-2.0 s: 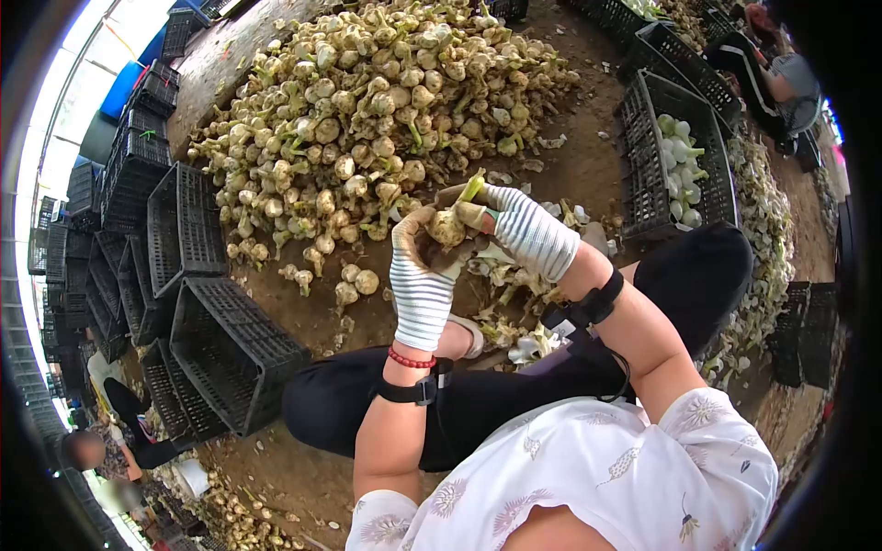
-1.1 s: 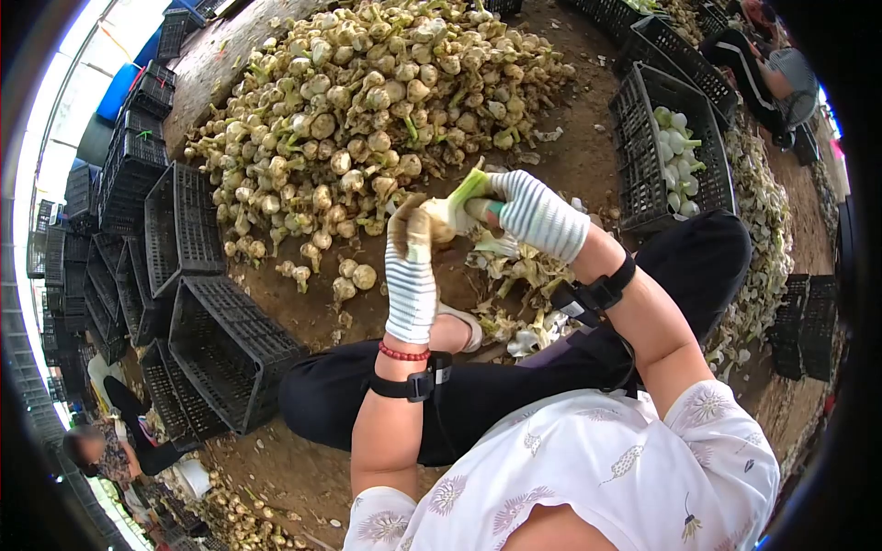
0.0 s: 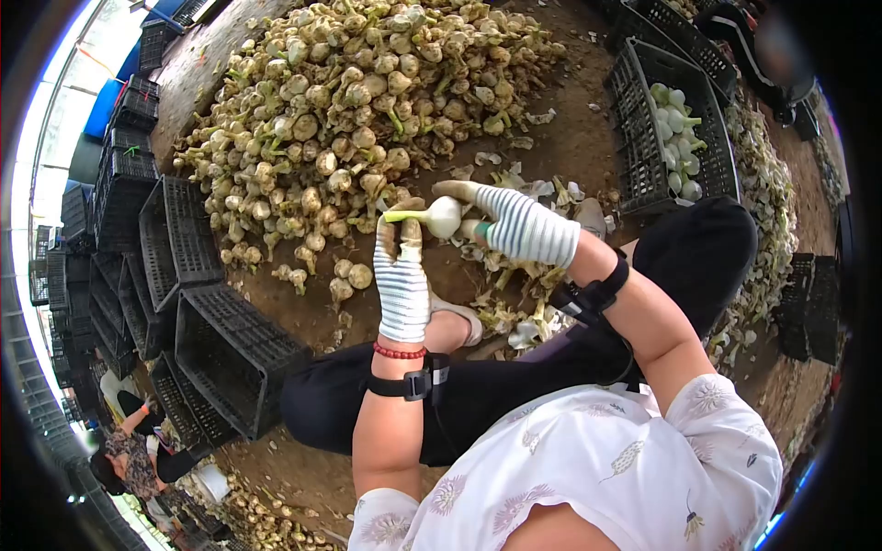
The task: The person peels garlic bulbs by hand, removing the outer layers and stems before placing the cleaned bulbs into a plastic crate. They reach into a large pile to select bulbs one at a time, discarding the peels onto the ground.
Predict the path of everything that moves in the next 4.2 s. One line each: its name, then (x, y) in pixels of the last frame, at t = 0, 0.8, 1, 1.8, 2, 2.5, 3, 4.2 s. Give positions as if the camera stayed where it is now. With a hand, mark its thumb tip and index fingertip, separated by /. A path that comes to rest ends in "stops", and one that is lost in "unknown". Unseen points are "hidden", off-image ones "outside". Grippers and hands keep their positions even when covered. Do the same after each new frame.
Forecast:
garlic bulb with green stem: (442, 216) (440, 196) (445, 200) (429, 226) (424, 211) (420, 247) (405, 260) (437, 287)
garlic bulb with pale stem: hidden hidden hidden (486, 130) (443, 189) (426, 218) (421, 236) (440, 235)
left hand: (413, 220)/(416, 205) (439, 214)/(436, 198) (423, 216)/(420, 202) (429, 203)/(419, 192) (456, 210)/(414, 177) (458, 235)/(408, 192) (456, 250)/(410, 206) (403, 219)/(442, 217)
right hand: (474, 222)/(441, 184) (467, 199)/(476, 194) (497, 180)/(501, 179) (491, 131)/(491, 125) (471, 150)/(463, 153) (427, 198)/(414, 198) (442, 224)/(427, 215) (493, 216)/(462, 205)

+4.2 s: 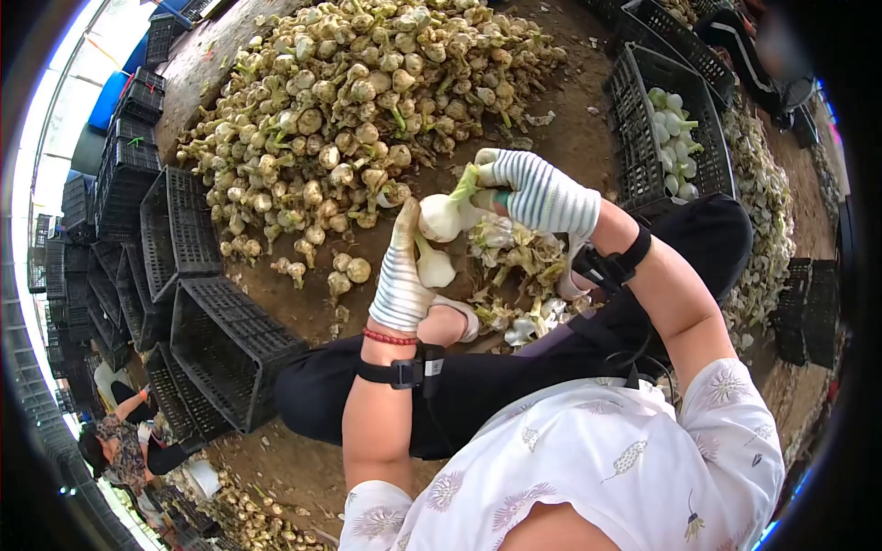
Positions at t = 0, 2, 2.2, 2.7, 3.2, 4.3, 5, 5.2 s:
garlic bulb with green stem: (436, 269) (476, 71) hidden hidden hidden hidden hidden hidden
garlic bulb with pale stem: (440, 218) (466, 54) hidden hidden hidden hidden hidden hidden
garlic bulb with brown skin: hidden hidden hidden hidden (408, 193) (410, 220) (417, 221) (418, 220)
left hand: (405, 200)/(442, 203) (430, 185)/(418, 175) (421, 194)/(412, 180) (415, 191)/(415, 188) (430, 200)/(396, 180) (440, 227)/(394, 205) (450, 231)/(399, 203) (450, 233)/(397, 204)
right hand: (491, 201)/(461, 189) (487, 42)/(466, 52) outside (468, 134)/(471, 127) (433, 163)/(420, 179) (401, 190)/(404, 190) (420, 194)/(421, 192) (432, 204)/(428, 197)

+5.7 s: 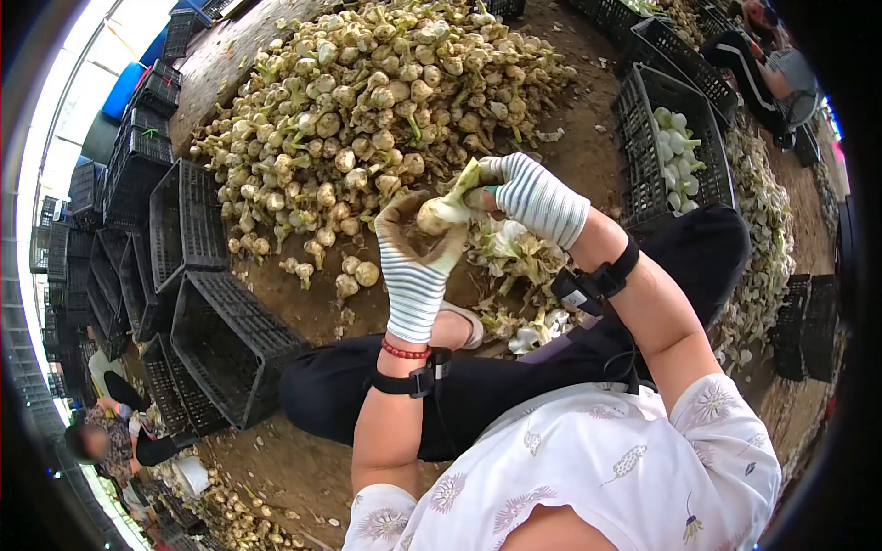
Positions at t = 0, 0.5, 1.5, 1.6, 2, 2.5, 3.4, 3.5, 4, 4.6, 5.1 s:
garlic bulb with brown skin: (437, 216) (441, 204) (433, 206) (444, 207) (439, 196) (467, 188) hidden hidden hidden hidden hidden
left hand: (457, 228)/(414, 197) (420, 209)/(414, 202) (403, 212)/(408, 207) (426, 213)/(422, 206) (440, 216)/(436, 202) (456, 208)/(455, 197) (442, 201)/(439, 196) (443, 199)/(440, 195) (448, 197)/(443, 188) (439, 208)/(409, 181) (416, 205)/(414, 185)
right hand: (474, 206)/(458, 197) (469, 196)/(461, 188) (504, 192)/(495, 182) (500, 201)/(495, 182) (469, 196)/(472, 189) (493, 205)/(472, 159) (510, 96)/(524, 92) (514, 98)/(527, 95) (504, 103)/(509, 93) (431, 165)/(422, 172) (461, 189)/(448, 184)

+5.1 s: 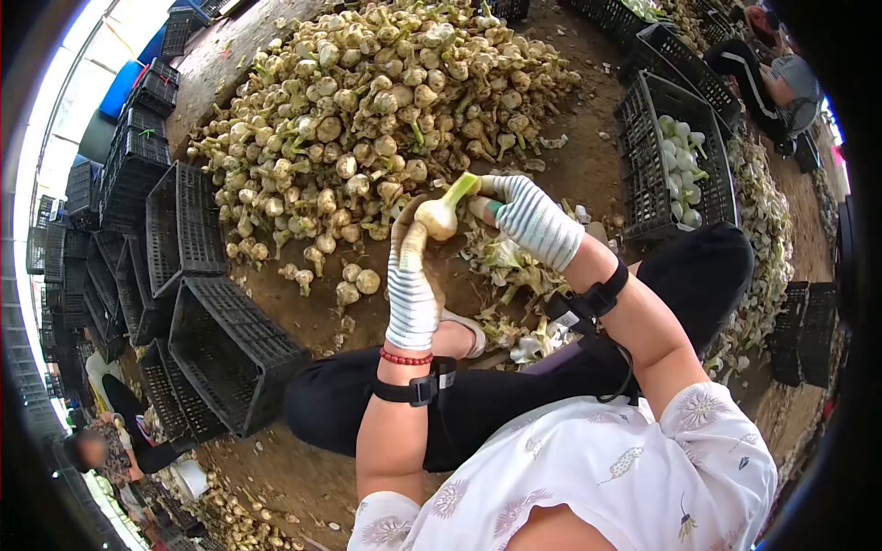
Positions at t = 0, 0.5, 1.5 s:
garlic bulb with yellow-green stem: (437, 219) (450, 212) (452, 229)
left hand: (426, 224)/(423, 201) (456, 233)/(426, 201) (440, 230)/(439, 222)
right hand: (472, 207)/(458, 200) (462, 190)/(452, 191) (523, 217)/(506, 207)

